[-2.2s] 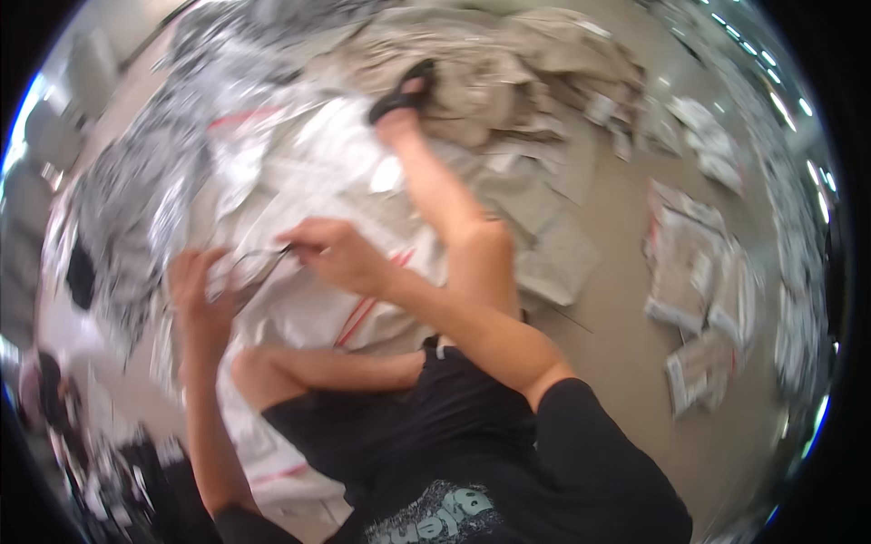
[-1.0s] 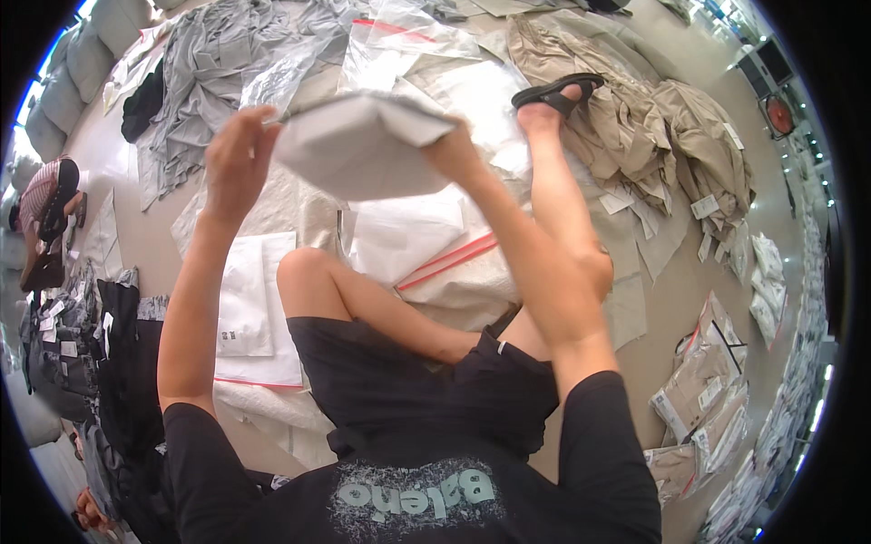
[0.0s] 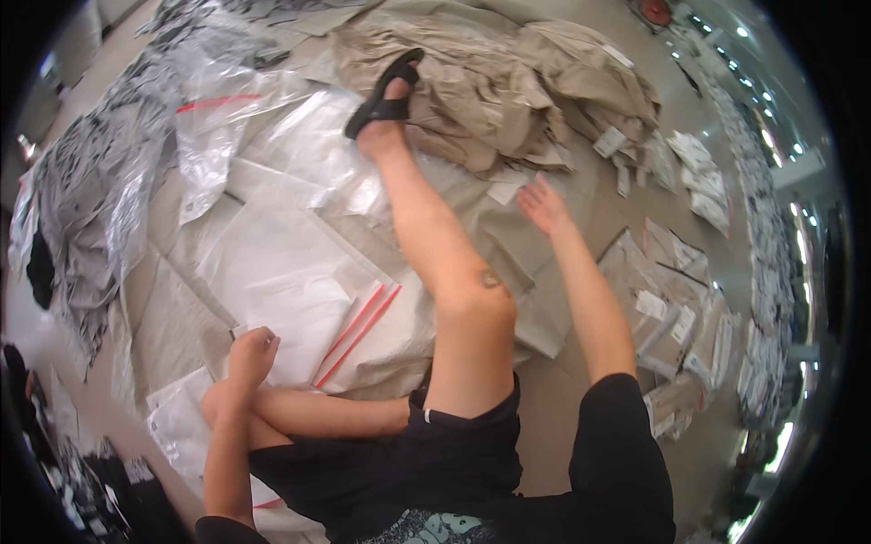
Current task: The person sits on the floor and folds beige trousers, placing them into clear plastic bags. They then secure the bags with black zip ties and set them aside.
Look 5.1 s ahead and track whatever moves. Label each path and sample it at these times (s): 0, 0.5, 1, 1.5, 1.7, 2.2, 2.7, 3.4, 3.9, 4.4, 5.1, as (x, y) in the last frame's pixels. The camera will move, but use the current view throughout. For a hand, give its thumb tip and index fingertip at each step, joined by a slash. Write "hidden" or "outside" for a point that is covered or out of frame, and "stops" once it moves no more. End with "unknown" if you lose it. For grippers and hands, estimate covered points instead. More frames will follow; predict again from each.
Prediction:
beige jacket: (524, 102) (482, 34) (39, 370) (229, 389) (238, 389) (149, 443) (233, 461) (304, 259) (299, 264) (309, 256) (351, 254)
left hand: (277, 340)/(272, 342) (255, 319)/(250, 318) (147, 367)/(81, 321) (187, 440)/(170, 426) (166, 417)/(152, 398) unknown
right hand: (541, 177)/(535, 182) outside outside/(105, 529) (300, 410)/(275, 366) (255, 327)/(230, 308) outside (695, 18)/(671, 90) (458, 273)/(445, 255) (401, 295)/(412, 291) (259, 242)/(270, 211) (380, 258)/(402, 210)

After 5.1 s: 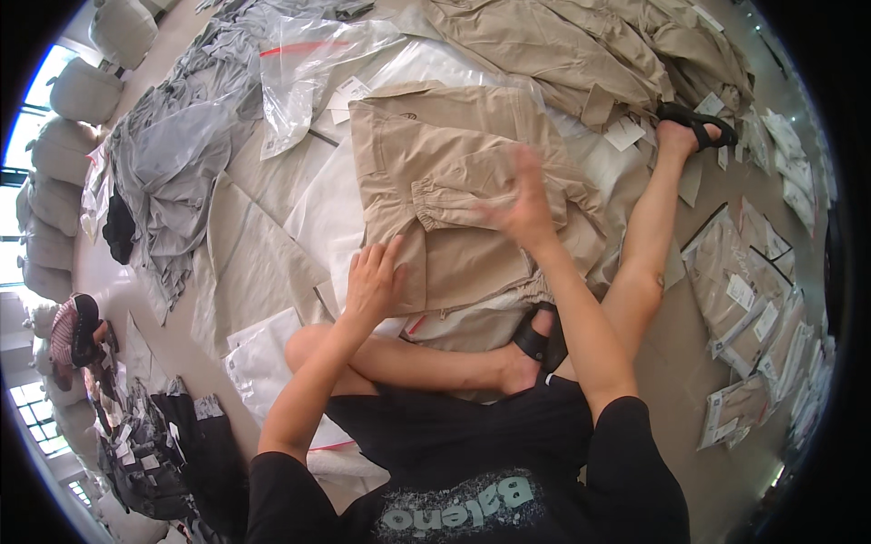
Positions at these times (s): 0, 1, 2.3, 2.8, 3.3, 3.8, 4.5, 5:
beige jacket: (456, 197) (453, 206) (419, 215) (410, 214) (412, 228) (419, 223) (421, 210) (419, 211)
left hand: (409, 269)/(404, 238) (389, 145)/(385, 125) (435, 302)/(428, 293) (335, 225)/(319, 225) (349, 226)/(342, 198) (407, 275)/(391, 237) (436, 227)/(433, 193) (448, 237)/(440, 203)
right hand: (486, 203)/(509, 155) (457, 320)/(413, 297) (445, 132)/(434, 108) (439, 213)/(460, 179) (450, 288)/(450, 289) (420, 155)/(428, 129) (456, 118)/(458, 102) (435, 110)/(452, 101)

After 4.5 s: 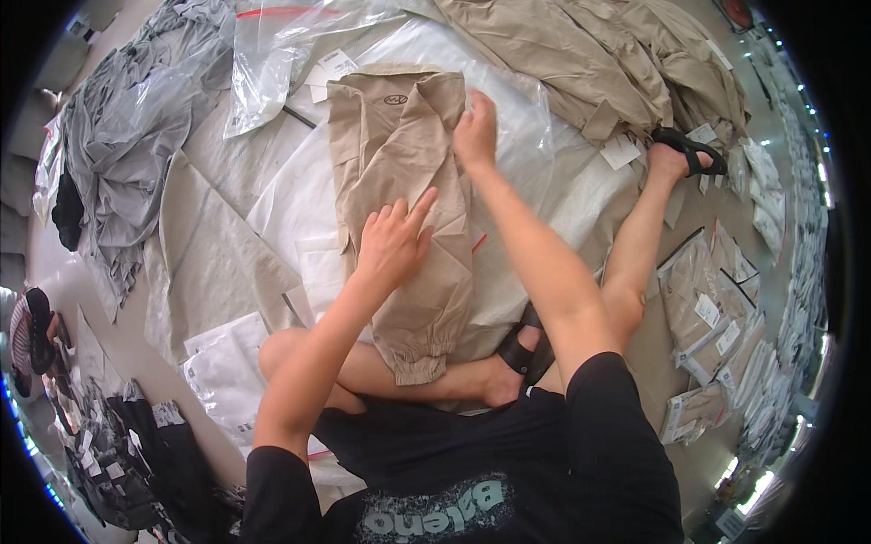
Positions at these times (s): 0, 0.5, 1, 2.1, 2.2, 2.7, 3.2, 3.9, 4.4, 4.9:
beige jacket: (406, 211) (400, 210) (397, 256) (407, 263) (401, 264) (417, 257) (407, 250) (415, 260) (434, 237) (549, 269)
clear plastic bag with black zipper: hidden hidden hidden hidden hidden hidden hidden (334, 387) (334, 387) (370, 287)
left hand: (423, 232)/(424, 195) (433, 242)/(427, 204) (388, 250)/(392, 225) (415, 271)/(400, 237) (409, 269)/(393, 240) (384, 244)/(375, 243) (384, 256)/(356, 263) (394, 282)/(365, 274) (455, 314)/(448, 287) (326, 265)/(306, 264)
right hand: (453, 112)/(457, 94) (428, 99)/(447, 91) (490, 258)/(472, 253) (452, 204)/(476, 188) (446, 207)/(463, 190) (442, 243)/(473, 208) (454, 249)/(478, 229) (444, 265)/(467, 234) (418, 266)/(439, 240) (559, 265)/(551, 241)

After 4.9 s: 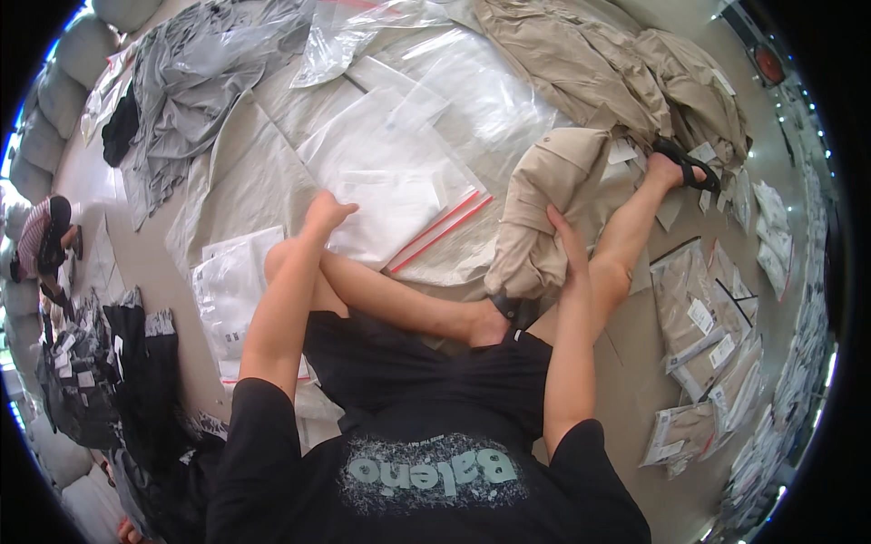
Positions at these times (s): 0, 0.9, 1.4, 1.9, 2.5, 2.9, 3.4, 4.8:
beige jacket: (542, 218) (478, 241) (480, 245) (473, 266) (473, 269) (448, 293) (431, 294) (458, 229)
clear plastic bag with black zipper: (388, 208) (418, 174) (413, 179) (396, 161) (449, 160) (458, 168) (453, 160) (439, 158)
left hand: (353, 204)/(334, 203) (366, 219)/(386, 210) (343, 209)/(352, 203) (324, 203)/(329, 200) (425, 245)/(432, 238) (422, 228)/(429, 224) (415, 210)/(426, 205) (405, 216)/(405, 212)
right hand: (549, 208)/(546, 198) (483, 241)/(486, 227) (489, 245)/(488, 231) (487, 274)/(483, 250) (486, 294)/(482, 261) (464, 320)/(457, 289) (451, 319)/(451, 291) (476, 250)/(482, 242)

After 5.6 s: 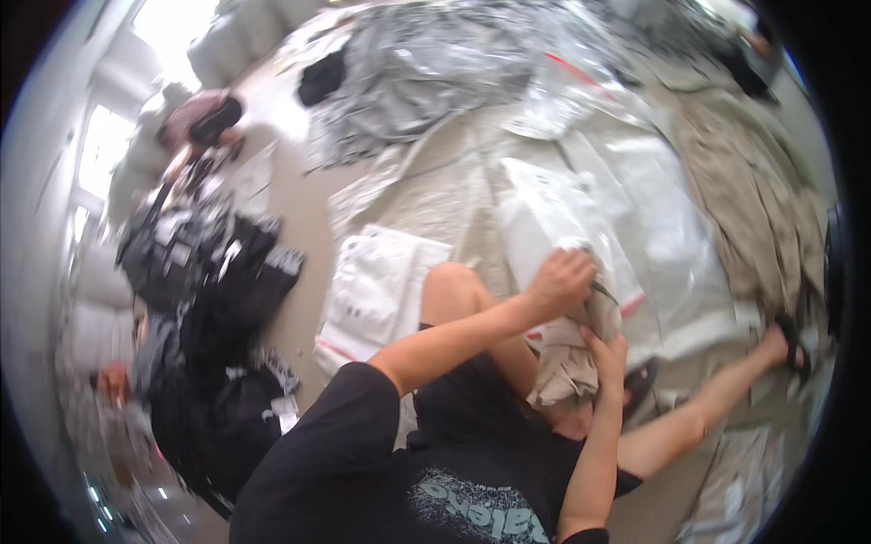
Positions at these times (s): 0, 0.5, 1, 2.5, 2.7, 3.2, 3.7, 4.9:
beige jacket: (574, 351) (580, 336) (572, 331) (577, 304) (588, 298) (600, 261) (600, 260) (606, 280)
clear plastic bag with black zipper: (561, 231) (550, 235) (536, 232) (592, 255) (601, 259) (604, 248) (601, 251) (607, 270)
left hand: (580, 284)/(583, 275) (564, 314)/(563, 310) (549, 284)/(550, 277) (533, 322)/(541, 315) (533, 333)/(536, 328) (544, 338)/(545, 333) (556, 325)/(553, 320) (548, 325)/(551, 325)
right hand: (583, 329)/(587, 317) (587, 330)/(590, 326) (579, 326)/(576, 323) (590, 309)/(601, 295) (590, 308)/(606, 300) (592, 288)/(629, 279) (621, 299)/(632, 278) (616, 361)/(622, 347)

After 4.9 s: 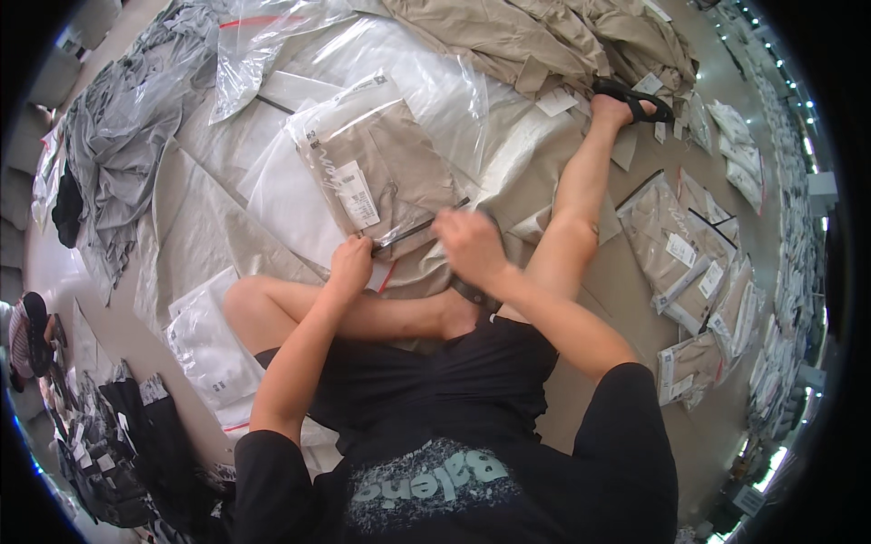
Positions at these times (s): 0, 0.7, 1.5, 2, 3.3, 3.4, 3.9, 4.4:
beige jacket: (385, 174) (346, 122) (272, 218) (349, 208) (657, 230) stops
clear plastic bag with black zipper: (378, 166) (346, 140) (285, 206) (353, 204) (657, 230) stops
crumpled beige garment: (497, 38) (497, 38) (497, 38) (497, 38) (497, 38) (497, 38) (493, 18) (492, 16)
left hand: (364, 253)/(366, 251) (240, 133)/(248, 126) (434, 182)/(434, 175) (280, 195)/(278, 191) (366, 239)/(367, 204) (370, 240)/(372, 205) (372, 243)/(375, 208) (365, 224)/(360, 193)
right hand: (447, 237)/(441, 221) (450, 123)/(445, 112) (444, 182)/(434, 170) (453, 149)/(450, 142) (571, 138)/(577, 127) (547, 99)/(558, 95) (522, 68)/(529, 70) (475, 57)/(478, 61)

